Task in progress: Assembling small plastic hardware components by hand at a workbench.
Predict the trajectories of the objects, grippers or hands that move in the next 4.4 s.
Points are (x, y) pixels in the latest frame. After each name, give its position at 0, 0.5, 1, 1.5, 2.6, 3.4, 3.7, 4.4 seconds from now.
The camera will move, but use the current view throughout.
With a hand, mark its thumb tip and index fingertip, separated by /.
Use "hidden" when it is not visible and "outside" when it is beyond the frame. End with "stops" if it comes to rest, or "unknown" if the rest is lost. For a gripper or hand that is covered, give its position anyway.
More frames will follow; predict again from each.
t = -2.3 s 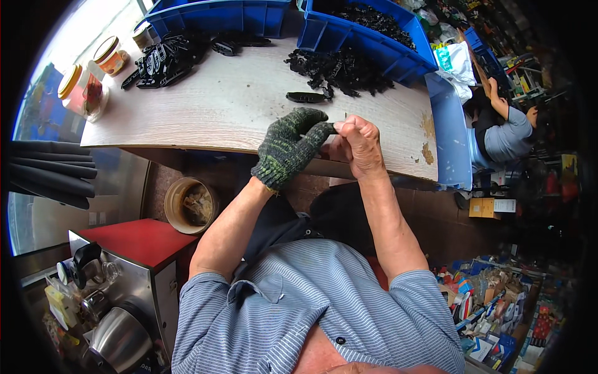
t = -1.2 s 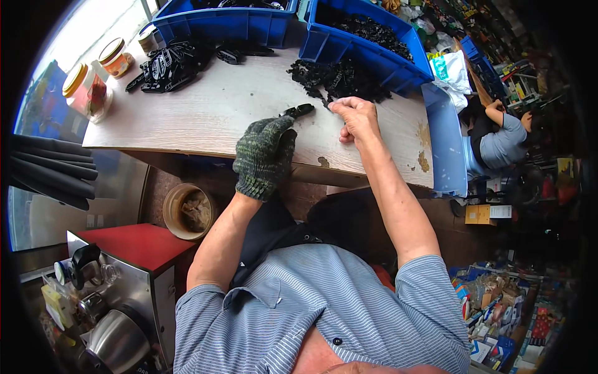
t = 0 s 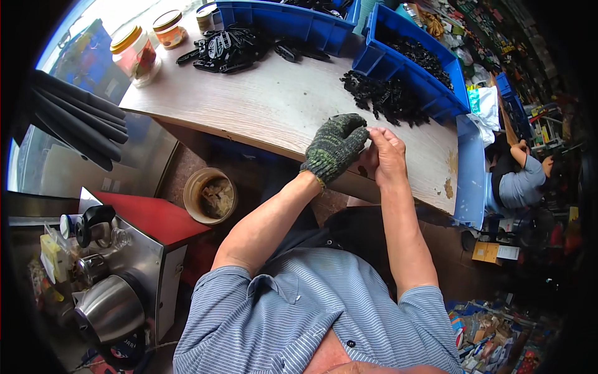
black plastic knife handle: hidden (350, 117) (350, 117) (369, 136) (367, 139) (422, 143) (462, 152) hidden
black plastic knife handle: hidden hidden hidden hidden hidden hidden (287, 78) (315, 97)
small black slider with spring: (367, 130) (369, 135) (364, 144) hidden hidden hidden hidden hidden
left hand: (363, 131)/(362, 122) (367, 137)/(368, 132) (356, 135)/(352, 118) (357, 143)/(358, 129) (364, 135)/(360, 135) (250, 74)/(247, 59) (274, 82)/(280, 74) (312, 99)/(303, 88)
right hand: (373, 128)/(371, 132) (371, 134)/(372, 140) (370, 142)/(369, 142) (389, 138)/(386, 135) (376, 134)/(374, 143) (435, 145)/(425, 160) (440, 148)/(436, 153) (375, 115)/(378, 120)

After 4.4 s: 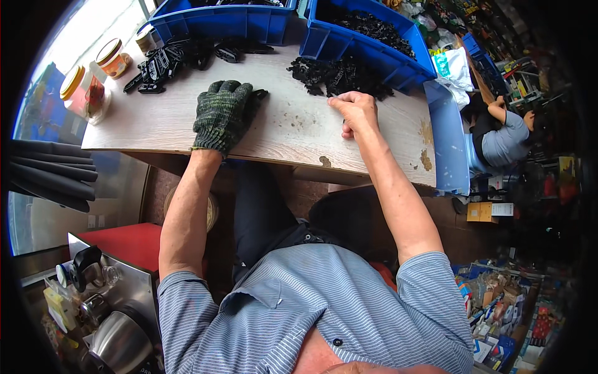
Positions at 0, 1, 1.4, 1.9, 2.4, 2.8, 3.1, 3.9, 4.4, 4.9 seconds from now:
black plastic knife handle: (258, 96) (255, 103) (255, 103) (255, 103) (255, 103) (261, 110) (265, 115) (287, 108) (324, 130) (324, 131)
small black slider with spring: hidden (332, 96) (329, 112) (322, 118) (319, 126) (321, 126) (321, 126) (328, 121) (331, 127) hidden
left hand: (258, 98)/(248, 88) (274, 128)/(273, 118) (307, 135)/(308, 112) (313, 121)/(315, 113) (290, 116)/(296, 101) (248, 106)/(262, 96) (257, 112)/(267, 106) (279, 114)/(278, 104) (327, 141)/(325, 124) (327, 127)/(324, 128)
right hand: (330, 99)/(336, 103) (331, 100)/(337, 105) (336, 110)/(337, 117) (334, 114)/(326, 120) (327, 124)/(327, 124) (330, 123)/(331, 125) (330, 122)/(330, 124) (337, 121)/(335, 122) (339, 127)/(339, 123) (335, 126)/(334, 122)

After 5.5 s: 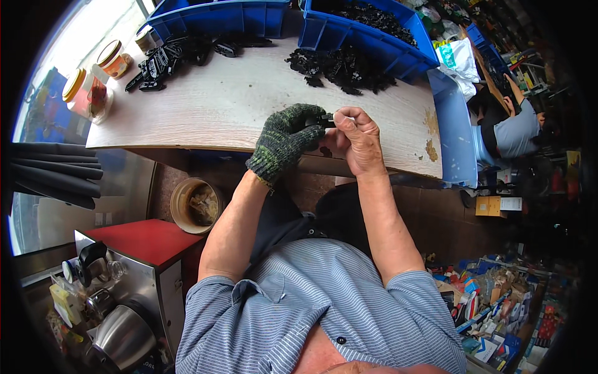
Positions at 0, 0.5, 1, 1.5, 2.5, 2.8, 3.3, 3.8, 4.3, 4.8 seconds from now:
black plastic knife handle: hidden hidden hidden hidden hidden hidden hidden hidden (230, 50) (244, 77)
small black slider with spring: hidden hidden hidden hidden (322, 92) (323, 91) (326, 93) (327, 95) (328, 101) (332, 100)
left hand: (321, 127)/(322, 115) (325, 128)/(324, 114) (318, 115)/(317, 114) (318, 118)/(318, 112) (313, 95)/(315, 88) (312, 92)/(315, 82) (326, 94)/(326, 94) (323, 94)/(325, 93) (227, 63)/(231, 49) (256, 91)/(249, 86)
right hand: (339, 116)/(339, 114) (337, 117)/(336, 115) (331, 110)/(333, 119) (335, 116)/(342, 134) (343, 97)/(345, 99) (324, 93)/(326, 91) (330, 96)/(330, 95) (329, 99)/(330, 97) (337, 98)/(339, 101) (339, 98)/(341, 101)

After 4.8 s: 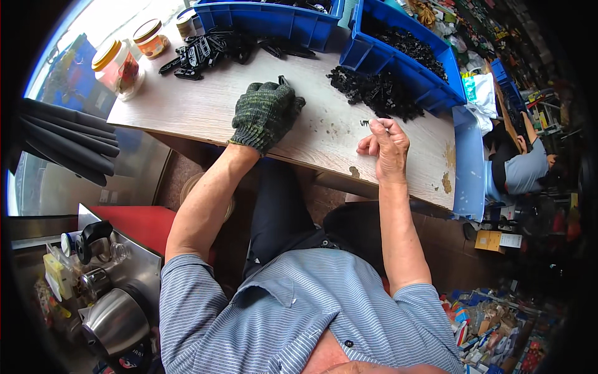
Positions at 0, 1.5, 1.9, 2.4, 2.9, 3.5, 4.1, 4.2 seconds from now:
black plastic knife handle: (285, 84) (365, 131) (366, 133) (363, 135) (361, 136) (363, 133) (381, 125) (383, 126)
left hand: (295, 100)/(289, 94) (356, 138)/(355, 125) (364, 140)/(363, 128) (362, 127)/(358, 128) (358, 130)/(355, 128) (326, 78)/(329, 70) (327, 95)/(331, 87) (330, 94)/(333, 86)
right hand: (373, 122)/(373, 125) (379, 129)/(376, 128) (374, 131)/(374, 128) (371, 128)/(370, 126) (366, 130)/(373, 147) (377, 132)/(383, 150) (396, 128)/(394, 145) (398, 128)/(395, 145)

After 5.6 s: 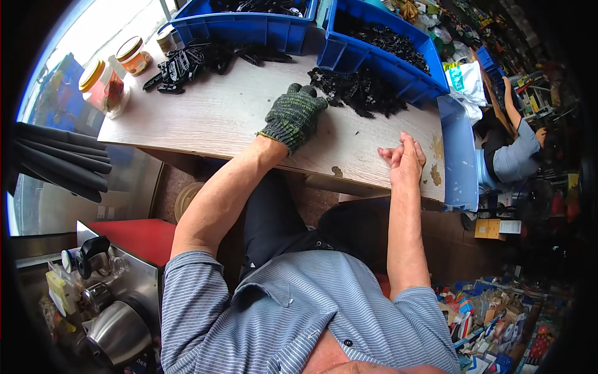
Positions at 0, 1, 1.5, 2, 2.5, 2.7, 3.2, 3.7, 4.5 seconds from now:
black plastic knife handle: hidden hidden hidden hidden hidden (265, 72) (295, 100) (352, 135) (347, 135)
left hand: (314, 118)/(324, 102) (340, 127)/(338, 125) (335, 128)/(334, 119) (300, 86)/(295, 71) (256, 59)/(255, 54) (257, 74)/(259, 67) (285, 106)/(286, 94) (347, 146)/(348, 132) (345, 132)/(343, 132)
right hand: (402, 133)/(401, 140) (344, 127)/(344, 126) (342, 133)/(344, 125) (348, 131)/(349, 131) (356, 131)/(355, 133) (357, 130)/(355, 132) (358, 128)/(356, 131) (366, 132)/(362, 129) (354, 129)/(354, 134)

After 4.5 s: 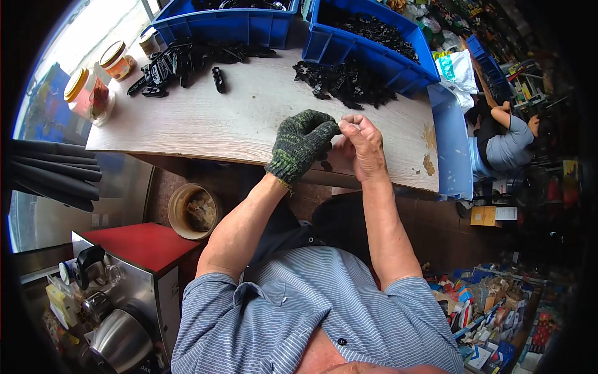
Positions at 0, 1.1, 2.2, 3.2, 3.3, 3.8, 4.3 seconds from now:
black plastic knife handle: (336, 128) (370, 123) hidden hidden hidden hidden hidden
black plastic knife handle: (219, 79) (219, 79) (219, 79) (219, 79) (219, 79) (248, 89) (277, 100)
left hand: (334, 125)/(332, 125) (300, 75)/(301, 71) (336, 122)/(336, 120) (328, 116)/(333, 122) (331, 117)/(334, 124) (227, 78)/(224, 72) (268, 110)/(266, 100)
right hand: (343, 122)/(344, 127) (387, 121)/(383, 146) (342, 113)/(339, 118) (342, 118)/(340, 115) (339, 119)/(339, 116) (345, 120)/(343, 122) (351, 120)/(347, 118)

